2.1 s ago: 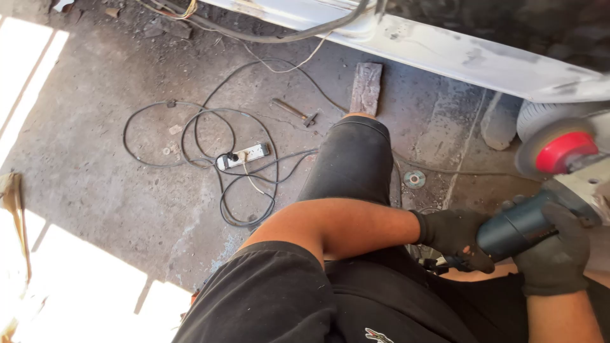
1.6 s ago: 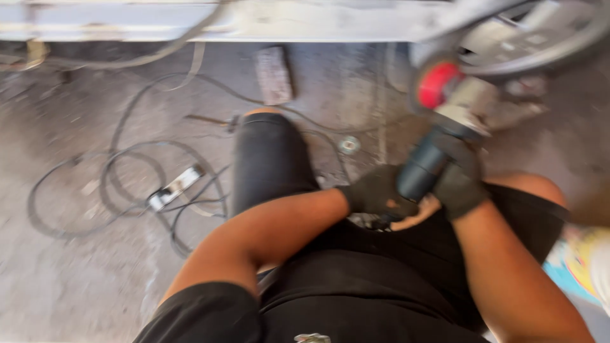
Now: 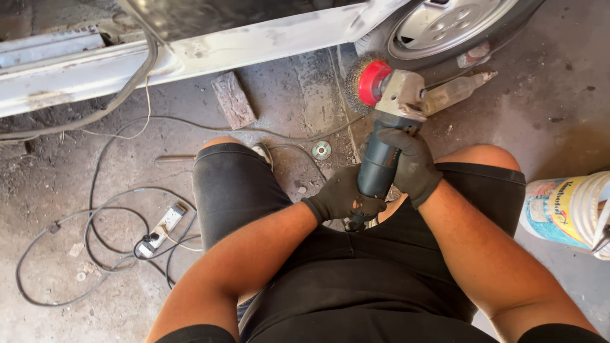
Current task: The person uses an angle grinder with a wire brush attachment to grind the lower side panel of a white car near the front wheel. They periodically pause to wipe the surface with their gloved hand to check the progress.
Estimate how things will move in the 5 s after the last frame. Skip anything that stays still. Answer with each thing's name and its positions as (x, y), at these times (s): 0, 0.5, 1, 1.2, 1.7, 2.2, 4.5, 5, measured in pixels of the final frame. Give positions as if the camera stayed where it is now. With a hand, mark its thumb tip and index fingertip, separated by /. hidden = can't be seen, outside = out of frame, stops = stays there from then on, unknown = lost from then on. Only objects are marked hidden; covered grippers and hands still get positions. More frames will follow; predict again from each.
angle grinder with red wire brush: (392, 131) (388, 132) (384, 128) (371, 134) (335, 146) (308, 151) (339, 148) (340, 147)
left hand: (396, 201)/(380, 186) (384, 210)/(374, 181) (382, 208)/(371, 176) (382, 193)/(362, 174) (357, 177)/(353, 149) (320, 156)/(323, 148) (353, 169)/(352, 159) (354, 167)/(352, 158)
right hand: (379, 133)/(371, 131) (374, 137)/(369, 130) (374, 128)/(370, 125) (346, 166)/(361, 136) (330, 176)/(343, 134) (395, 50)/(396, 49) (374, 6)/(397, 10) (382, 6)/(393, 3)

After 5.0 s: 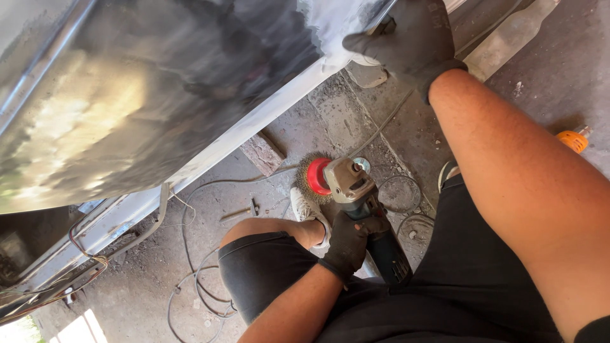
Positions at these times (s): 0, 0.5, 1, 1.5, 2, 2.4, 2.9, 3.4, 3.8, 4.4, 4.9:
angle grinder with red wire brush: (363, 207) (365, 210) (347, 200) (394, 227) outside outside outside outside outside outside outside
left hand: (386, 229)/(382, 215) (388, 233)/(384, 219) (380, 228)/(374, 206) (408, 285)/(366, 226) (368, 78)/(369, 20) (387, 10)/outside (396, 17)/outside (364, 49)/outside outside (369, 49)/(342, 1) outside
right hand: (348, 41)/(362, 29) (378, 10)/(384, 18) (363, 245)/(355, 212) (376, 272)/(372, 226) outside outside outside outside outside outside outside

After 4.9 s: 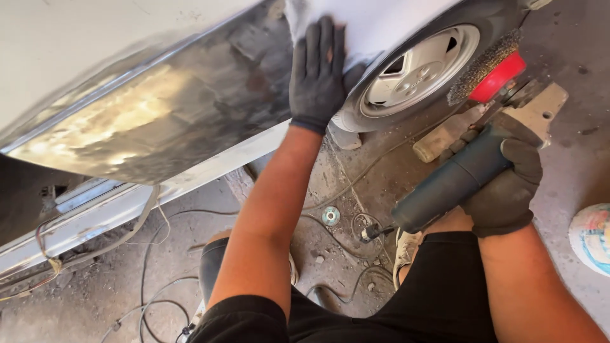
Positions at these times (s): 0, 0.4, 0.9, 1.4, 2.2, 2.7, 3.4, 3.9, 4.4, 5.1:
angle grinder with red wire brush: (486, 155) (487, 159) (471, 158) (479, 155) (457, 152) (462, 155) (478, 158) (482, 160) (484, 163) (473, 161)
left hand: (365, 66)/(339, 27) (344, 118)/(328, 95) (399, 58)/(371, 13) (294, 81)/(239, 66) (343, 79)/(347, 22) unknown
right hand: (502, 150)/(519, 144) (502, 154)/(495, 137) (485, 153)/(494, 142) (497, 146)/(478, 131) (469, 147)/(475, 140) (476, 149)/(483, 139) (492, 147)/(502, 143) (493, 149)/(493, 137) (496, 154)/(510, 147) (484, 152)/(487, 137)

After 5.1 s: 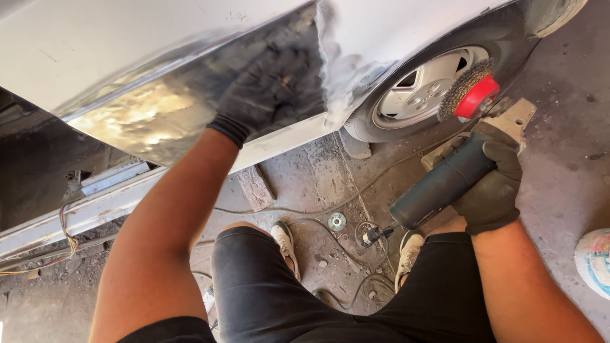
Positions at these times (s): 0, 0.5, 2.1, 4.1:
left hand: (298, 101)/(310, 64) (295, 87)/(287, 34) (441, 49)/outside (419, 9)/outside
right hand: (483, 149)/(486, 136) (477, 150)/(493, 150) (497, 147)/(485, 132) (491, 144)/(493, 136)

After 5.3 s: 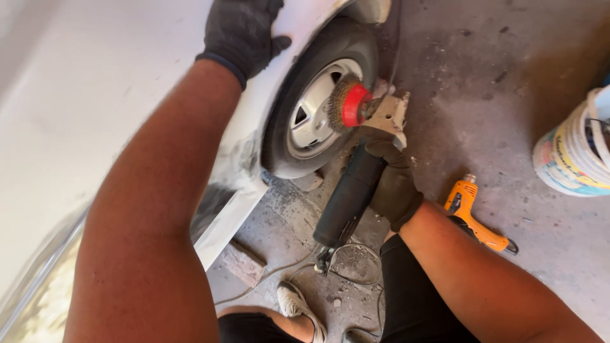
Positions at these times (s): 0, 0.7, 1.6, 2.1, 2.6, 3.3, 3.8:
angle grinder with red wire brush: (370, 155) (390, 177) (362, 205) (387, 197) (395, 208) (401, 203) (390, 200)
right hand: (368, 143)/(365, 130) (396, 164)/(395, 150) (362, 187)/(356, 177) (393, 184)/(387, 173) (368, 220)/(399, 188) (405, 184)/(401, 172) (395, 182)/(390, 170)

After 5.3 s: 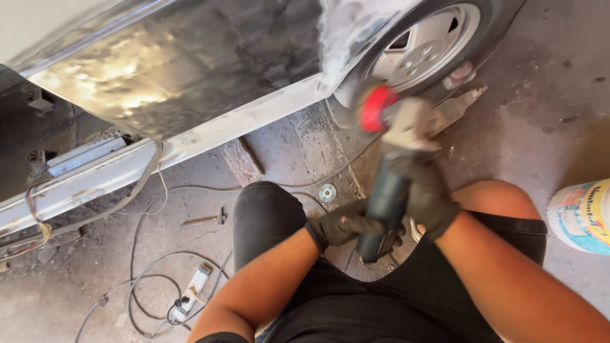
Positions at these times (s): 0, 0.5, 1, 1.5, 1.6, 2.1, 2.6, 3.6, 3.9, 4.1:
angle grinder with red wire brush: (397, 167) (368, 171) (460, 152) (486, 163) (484, 163) (476, 162) (472, 164) (471, 159) (443, 154) (383, 161)
left hand: (376, 208)/(404, 210) (373, 243)/(377, 223) (358, 250)/(374, 244) (368, 250)/(385, 242) (369, 248)/(387, 240) (366, 249)/(387, 240) (363, 253)/(384, 243) (364, 250)/(384, 239) (367, 255)/(384, 202) (379, 254)/(392, 202)
right hand: (391, 159)/(393, 158) (350, 177)/(349, 172) (463, 153)/(447, 124) (495, 159)/(474, 130) (492, 160)/(473, 132) (484, 160)/(467, 134) (479, 158)/(463, 137) (474, 153)/(460, 136) (414, 163)/(434, 147) (354, 181)/(372, 155)

